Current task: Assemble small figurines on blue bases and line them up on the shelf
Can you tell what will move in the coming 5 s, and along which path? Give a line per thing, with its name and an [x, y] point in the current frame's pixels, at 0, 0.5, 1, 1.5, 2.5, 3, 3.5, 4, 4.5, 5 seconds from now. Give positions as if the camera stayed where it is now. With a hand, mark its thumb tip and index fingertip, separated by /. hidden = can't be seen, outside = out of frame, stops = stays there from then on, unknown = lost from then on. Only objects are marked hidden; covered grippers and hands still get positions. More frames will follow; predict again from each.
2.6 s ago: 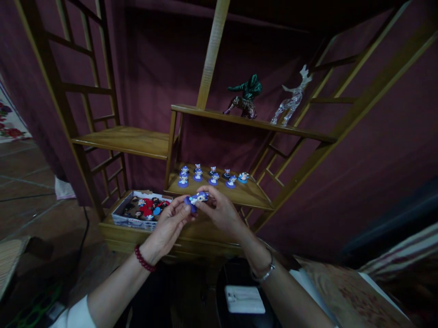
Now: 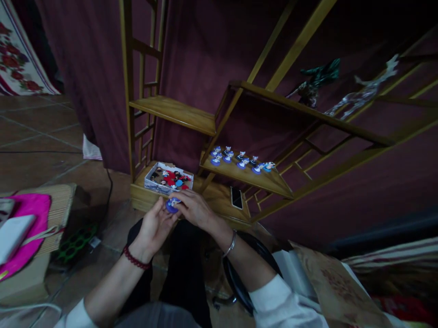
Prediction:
white figurine on a purple-blue base: [172, 204] [173, 206] [173, 203] [175, 189] hidden hidden hidden [173, 185] stops
black-and-white figurine on a light blue base: [180, 182] [180, 182] [180, 182] [180, 182] hidden hidden hidden [180, 173] [183, 180] [182, 178]
left hand: [164, 198]/[171, 198] [165, 199]/[173, 199] [164, 198]/[171, 197] [175, 188]/[175, 182] [171, 182]/[173, 182] [168, 180]/[170, 179] [166, 175]/[168, 173] [168, 177]/[171, 174] [159, 176]/[161, 176] [169, 177]/[172, 175]
right hand: [173, 205]/[167, 199] [173, 206]/[166, 202] [175, 203]/[169, 194] [177, 188]/[174, 183] [173, 183]/[171, 181] [170, 175]/[169, 175] [166, 172]/[166, 170] [181, 170]/[182, 168] [186, 179]/[186, 177] unknown

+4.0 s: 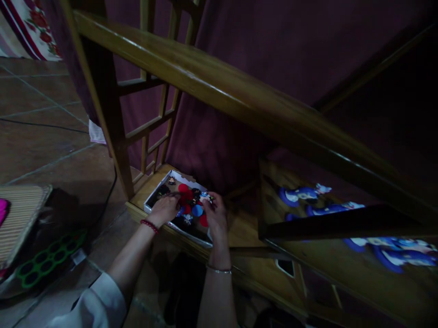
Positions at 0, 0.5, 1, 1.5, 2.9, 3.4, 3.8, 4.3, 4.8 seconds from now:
black-and-white figurine on a light blue base: [201, 206] [203, 214] [202, 210] [201, 206] [200, 201] [206, 217] [224, 289] hidden hidden
left hand: [180, 207]/[185, 201] [166, 202]/[170, 199] [182, 206]/[187, 201] [193, 214]/[197, 209] [194, 206]/[196, 201] [200, 219]/[196, 206] [215, 307]/[210, 246] unknown
right hand: [205, 201]/[206, 196] [209, 214]/[210, 210] unknown

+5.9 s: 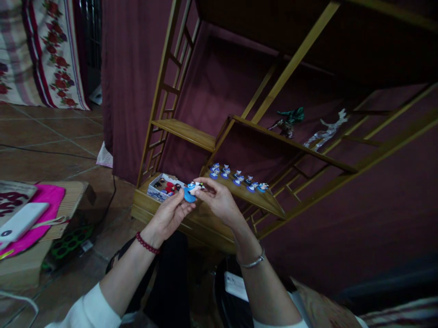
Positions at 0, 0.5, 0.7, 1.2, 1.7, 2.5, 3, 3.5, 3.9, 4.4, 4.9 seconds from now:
black-and-white figurine on a light blue base: [194, 191] [191, 193] [191, 193] [190, 193] [188, 194] [187, 195] [187, 195] [186, 196] stops
left hand: [185, 191]/[193, 190] [183, 192]/[192, 194] [182, 192]/[191, 194] [181, 191]/[190, 195] [180, 191]/[188, 194] [179, 192]/[188, 195] [179, 193]/[187, 195] [180, 196]/[188, 195] [181, 200]/[187, 194] [182, 202]/[187, 192] [183, 205]/[181, 189]
right hand: [195, 192]/[194, 182] [194, 194]/[192, 185] [193, 193]/[192, 185] [193, 193]/[191, 184] [191, 195]/[190, 185] [188, 196]/[187, 187] [188, 197]/[188, 188] [189, 197]/[182, 188] [189, 200]/[181, 190] [187, 198]/[184, 191] [186, 197]/[184, 189]

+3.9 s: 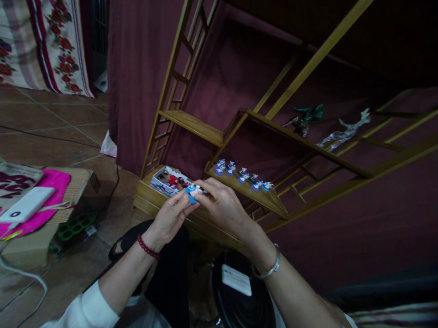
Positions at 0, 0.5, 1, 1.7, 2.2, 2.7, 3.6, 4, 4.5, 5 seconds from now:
black-and-white figurine on a light blue base: [194, 192] [193, 191] [191, 190] [188, 190] [186, 193] [190, 189] [204, 196] [221, 193] [240, 190] [248, 190]
left hand: [189, 194]/[195, 188] [190, 196]/[195, 186] [190, 199]/[188, 183] [188, 196]/[188, 183] [185, 196]/[190, 187] [185, 193]/[190, 183] [199, 200]/[201, 194] [212, 198]/[216, 190] [236, 193]/[237, 188] [243, 193]/[244, 187]
right hand: [197, 194]/[190, 185] [195, 192]/[192, 186] [194, 191]/[192, 184] [192, 191]/[186, 184] [192, 194]/[181, 186] [193, 192]/[187, 174] [203, 200]/[202, 191] [220, 199]/[222, 184] [240, 196]/[242, 185] [250, 192]/[247, 188]

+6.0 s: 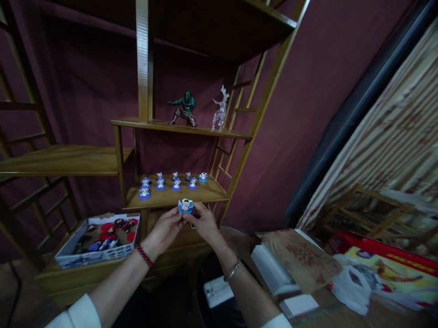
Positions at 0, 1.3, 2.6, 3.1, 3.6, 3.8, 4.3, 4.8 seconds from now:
black-and-white figurine on a light blue base: [185, 207] [206, 189] [208, 185] stops
left hand: [185, 213]/[187, 206] [202, 207]/[206, 193] [209, 206]/[208, 192] stops
right hand: [184, 215]/[185, 206] [206, 194]/[206, 188] [207, 190]/[207, 182] [210, 181]/[209, 179] [212, 176]/[207, 179] stops

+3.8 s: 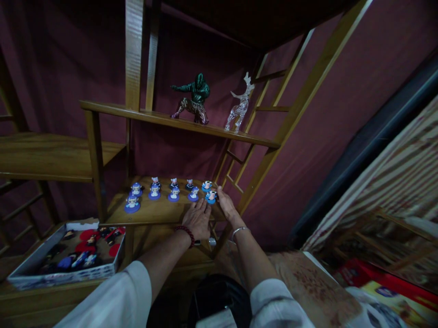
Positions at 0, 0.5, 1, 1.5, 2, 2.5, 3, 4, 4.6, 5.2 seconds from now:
left hand: [210, 229]/[211, 207] [210, 229]/[210, 207] [210, 229]/[210, 206] [210, 228]/[210, 206] [209, 228]/[211, 205] [208, 226]/[211, 206] [207, 230]/[214, 208] [201, 257]/[209, 227] unknown
right hand: [218, 187]/[211, 190] [218, 187]/[210, 191] [219, 186]/[210, 189] [213, 197]/[214, 191] [211, 200]/[214, 193] [215, 199]/[216, 190] [223, 200]/[226, 189] [217, 224]/[214, 213] [190, 257]/[194, 231] [115, 281]/[106, 270]

